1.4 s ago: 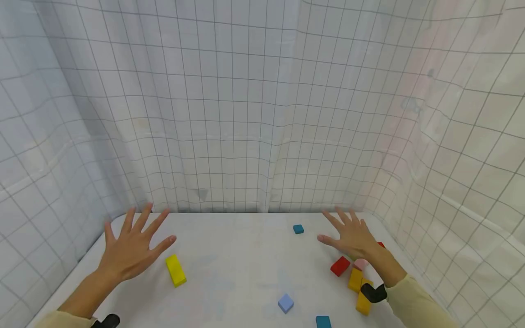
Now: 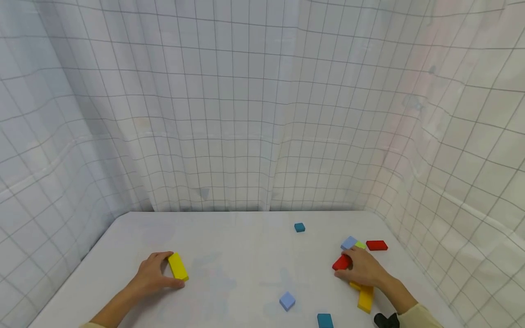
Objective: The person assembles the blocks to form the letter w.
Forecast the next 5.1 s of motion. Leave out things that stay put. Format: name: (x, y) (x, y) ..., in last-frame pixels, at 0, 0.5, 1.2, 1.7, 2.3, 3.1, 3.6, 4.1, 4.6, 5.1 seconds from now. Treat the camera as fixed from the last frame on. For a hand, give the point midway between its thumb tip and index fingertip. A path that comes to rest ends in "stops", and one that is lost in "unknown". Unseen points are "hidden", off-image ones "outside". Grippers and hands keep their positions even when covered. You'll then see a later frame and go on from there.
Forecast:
long bright yellow block: (178, 267) (182, 268) (217, 274) (220, 276) stops
red rectangular block: (341, 263) (336, 259) (306, 247) (283, 242) (249, 242) (219, 249) (217, 250) (215, 251) stops
left hand: (170, 267) (175, 268) (209, 275) stops
right hand: (329, 265) (324, 260) (295, 249) (272, 243) (240, 243) (210, 250) (210, 247) (210, 245) (208, 249) (208, 249)

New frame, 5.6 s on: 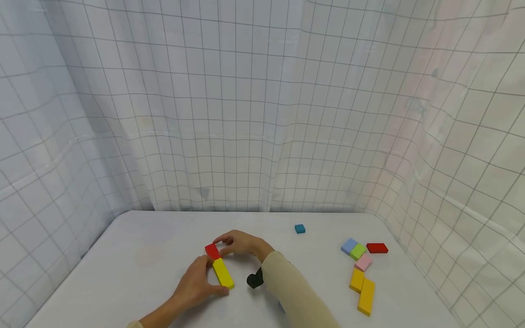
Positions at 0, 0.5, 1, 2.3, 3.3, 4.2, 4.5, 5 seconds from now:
small light blue square block: (286, 304) (286, 304) (286, 304) (286, 304) (288, 302) (264, 292) (252, 294) (240, 294)
left hand: (214, 275) (214, 274) (212, 262) stops
right hand: (208, 249) (208, 249) (221, 239) (269, 272) (281, 300) (258, 293) (247, 294) (235, 294)

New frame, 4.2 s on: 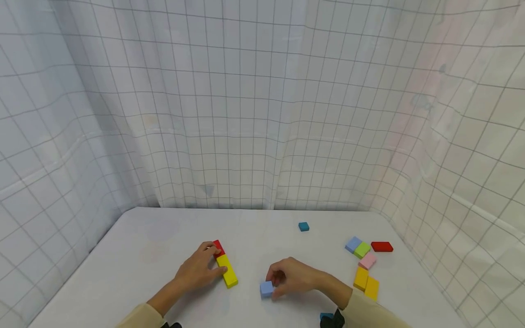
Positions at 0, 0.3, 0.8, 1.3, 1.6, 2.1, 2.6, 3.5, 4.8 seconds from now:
small light blue square block: (267, 289) (255, 291) (243, 290) stops
right hand: (261, 290) (250, 291) (238, 290) (233, 288) (234, 288) (235, 287) (235, 286) (272, 264) (346, 272)

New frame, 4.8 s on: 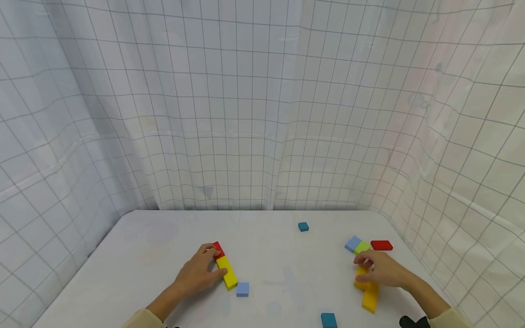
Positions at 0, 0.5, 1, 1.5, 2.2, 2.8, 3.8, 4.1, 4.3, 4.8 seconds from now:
short orange-yellow block: (360, 277) (358, 278) (340, 268) (313, 261) (286, 265) (265, 272) (258, 275) stops
right hand: (346, 272) (344, 277) (327, 268) (301, 261) (273, 264) (252, 273) stops

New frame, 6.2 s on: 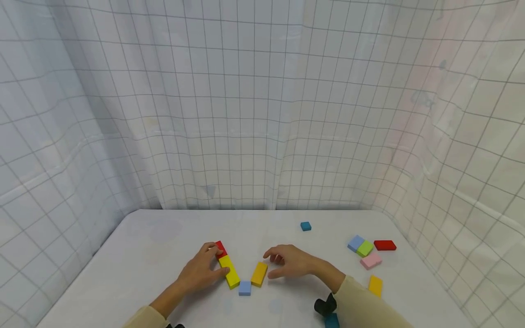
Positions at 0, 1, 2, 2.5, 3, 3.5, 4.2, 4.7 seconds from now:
light blue rectangular block: (356, 243) (356, 243) (356, 243) (355, 243) (355, 242) (344, 236) (324, 238) (302, 242)
right hand: (258, 266) (295, 241) (338, 235) (347, 243) (345, 241) (334, 236) (314, 237) (293, 241)

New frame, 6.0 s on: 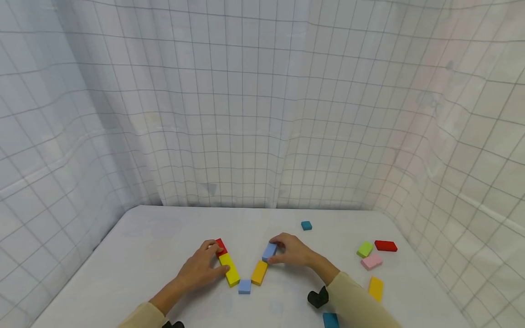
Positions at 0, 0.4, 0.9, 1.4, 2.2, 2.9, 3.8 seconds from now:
right hand: (260, 251) (258, 251) (259, 250) (259, 251) (264, 248) (294, 256) (315, 308)

